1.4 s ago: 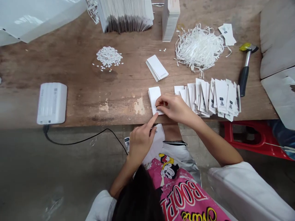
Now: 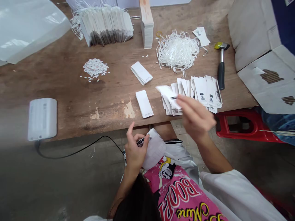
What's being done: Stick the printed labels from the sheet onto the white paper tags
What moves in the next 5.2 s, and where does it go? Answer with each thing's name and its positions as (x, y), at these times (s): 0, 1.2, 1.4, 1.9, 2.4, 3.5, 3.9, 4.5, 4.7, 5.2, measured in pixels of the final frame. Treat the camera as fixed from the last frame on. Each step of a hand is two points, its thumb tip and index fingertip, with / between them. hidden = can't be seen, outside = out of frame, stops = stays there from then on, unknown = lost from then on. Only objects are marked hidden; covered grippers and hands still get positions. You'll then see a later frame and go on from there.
white label backing sheet: (154, 149) (154, 174) (153, 173) (147, 134) (148, 135) (148, 138) (149, 146) (154, 144) (156, 153) (159, 170)
white paper tag: (169, 97) (201, 90) (201, 90) (201, 90) (201, 90) (201, 90) (201, 90) hidden hidden hidden
white paper tag: (144, 104) (144, 104) (144, 104) (144, 104) (144, 104) (144, 104) (144, 104) (199, 90) stops
small printed label: (175, 99) (199, 95) (199, 95) (199, 95) (199, 95) (199, 95) (199, 95) hidden hidden hidden
small printed label: hidden (159, 151) (158, 151) (146, 111) (147, 112) hidden hidden (199, 96) stops
left hand: (147, 135)/(132, 122) (162, 152)/(156, 143) (158, 149)/(151, 138) (144, 132)/(147, 115) (143, 132)/(147, 115) (144, 132)/(144, 114) (144, 136)/(135, 119) (152, 141)/(156, 140) (159, 146)/(161, 142) (160, 153)/(155, 137)
right hand: (182, 109)/(176, 101) (162, 150)/(156, 148) (162, 150)/(157, 152) (146, 107)/(146, 110) (145, 108)/(146, 112) (148, 117)/(141, 109) (151, 119)/(142, 113) (194, 123)/(196, 108) (162, 145)/(155, 135) (160, 145)/(155, 146)

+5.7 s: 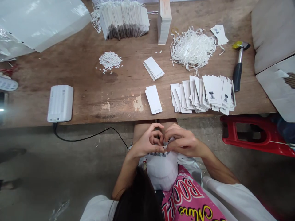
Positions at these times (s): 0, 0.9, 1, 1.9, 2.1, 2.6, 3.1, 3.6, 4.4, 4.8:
white label backing sheet: (162, 168) (160, 133) (160, 133) (158, 134) (156, 139) (156, 145) (157, 147) (161, 160) (159, 172) (157, 170)
white paper tag: (154, 99) (154, 99) (154, 99) (154, 99) (152, 100) (215, 87) (214, 91) stops
small printed label: (165, 149) (154, 106) (154, 106) (154, 104) (171, 101) (216, 93) (213, 97) stops
left hand: (166, 152)/(163, 129) (155, 129)/(157, 112) (155, 129)/(157, 112) (153, 128)/(155, 110) (151, 131)/(145, 114) (152, 137)/(154, 130) (158, 141)/(158, 133) (162, 147)/(159, 149) (162, 155)/(153, 140) (166, 155)/(157, 139)
right hand: (169, 149)/(167, 154) (154, 103)/(152, 106) (154, 103)/(152, 106) (157, 105)/(150, 95) (158, 116)/(150, 108) (212, 104)/(209, 93) (162, 142)/(154, 136) (165, 145)/(157, 144) (163, 157)/(159, 147) (164, 157)/(160, 149)

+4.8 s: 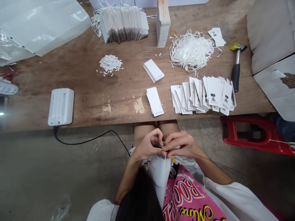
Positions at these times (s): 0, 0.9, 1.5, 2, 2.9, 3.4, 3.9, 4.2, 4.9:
white label backing sheet: (160, 172) (156, 128) (156, 128) (156, 138) (157, 141) (170, 161) (163, 175) (163, 178) (164, 172)
white paper tag: (155, 101) (155, 101) (155, 101) (155, 101) (215, 91) stops
small printed label: (164, 149) (156, 108) (156, 108) (156, 108) (216, 95) (213, 95) stops
left hand: (168, 157)/(159, 141) (155, 131)/(157, 114) (155, 128)/(155, 111) (155, 129)/(142, 113) (156, 132)/(144, 115) (169, 144)/(159, 120) (169, 152)/(165, 132) (169, 154)/(167, 137) (169, 151)/(162, 135)
right hand: (166, 159)/(162, 150) (156, 107)/(154, 109) (156, 105)/(150, 104) (161, 115)/(154, 110) (220, 104)/(216, 94) (171, 145)/(166, 139) (170, 156)/(165, 151) (170, 164)/(164, 152) (173, 157)/(168, 147)

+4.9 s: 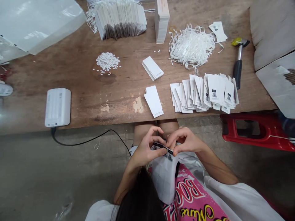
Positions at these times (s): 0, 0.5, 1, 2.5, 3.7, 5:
white label backing sheet: (165, 173) (165, 172) (164, 155) (161, 133) (159, 135) (166, 157)
small printed label: (170, 153) (168, 153) (163, 139) (156, 109) (219, 93) (219, 93)
left hand: (169, 151)/(162, 134) (166, 148)/(158, 135) (160, 139)/(153, 129) (152, 128)/(153, 110) (151, 131)/(143, 110) (164, 135)/(159, 135)
right hand: (173, 158)/(168, 147) (170, 149)/(168, 148) (168, 142)/(164, 141) (159, 106)/(155, 107) (158, 115)/(154, 110) (165, 133)/(165, 134)

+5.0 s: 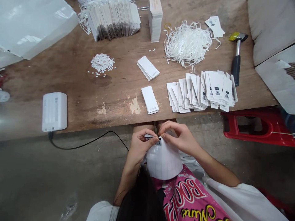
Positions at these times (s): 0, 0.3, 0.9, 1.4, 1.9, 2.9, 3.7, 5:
white label backing sheet: (163, 159) (159, 152) (155, 132) (158, 127) (158, 127) (157, 132) (161, 136) (160, 156)
white paper tag: (150, 99) (150, 99) (150, 99) (150, 99) (150, 99) (152, 100) (181, 97) (224, 86)
small printed label: (159, 141) (160, 135) (160, 113) (152, 106) (152, 106) (153, 105) (187, 100) (222, 90)
left hand: (160, 137)/(156, 137) (160, 135)/(157, 134) (149, 123)/(148, 115) (151, 121)/(150, 111) (150, 121)/(149, 109) (151, 126)/(142, 114) (154, 132)/(153, 127) (158, 134)/(158, 136)
right hand: (162, 134)/(161, 135) (162, 138)/(159, 132) (163, 109)/(163, 113) (154, 101)/(153, 104) (153, 101)/(152, 104) (156, 113)/(151, 108) (195, 109)/(194, 103) (164, 136)/(163, 134)

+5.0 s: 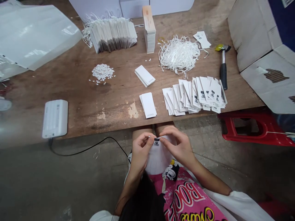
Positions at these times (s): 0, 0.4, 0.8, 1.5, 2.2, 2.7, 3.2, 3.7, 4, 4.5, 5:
white label backing sheet: (158, 157) (156, 155) (153, 143) (159, 134) (160, 135) (156, 136) (160, 139) (160, 141) (153, 151) stops
white paper tag: (148, 105) (148, 105) (148, 105) (148, 105) (148, 105) (148, 105) (195, 91) (201, 90) stops
small printed label: (157, 141) (155, 138) (158, 129) (149, 111) (149, 110) (149, 111) (198, 93) (203, 94) stops
left hand: (155, 136)/(156, 138) (153, 133)/(154, 135) (149, 129)/(148, 124) (149, 127)/(150, 115) (151, 127)/(150, 114) (149, 127)/(140, 115) (151, 131)/(150, 126) (159, 133)/(159, 132) (155, 132)/(155, 134) (151, 130)/(151, 133) (152, 133)/(149, 138)
right hand: (161, 137)/(160, 136) (162, 139)/(156, 139) (158, 128)/(158, 130) (151, 108)/(150, 110) (151, 108)/(150, 109) (155, 118)/(147, 114) (203, 102)/(199, 94) (165, 134)/(158, 130) (161, 132)/(160, 136) (154, 136)/(154, 132) (155, 138)/(152, 141)

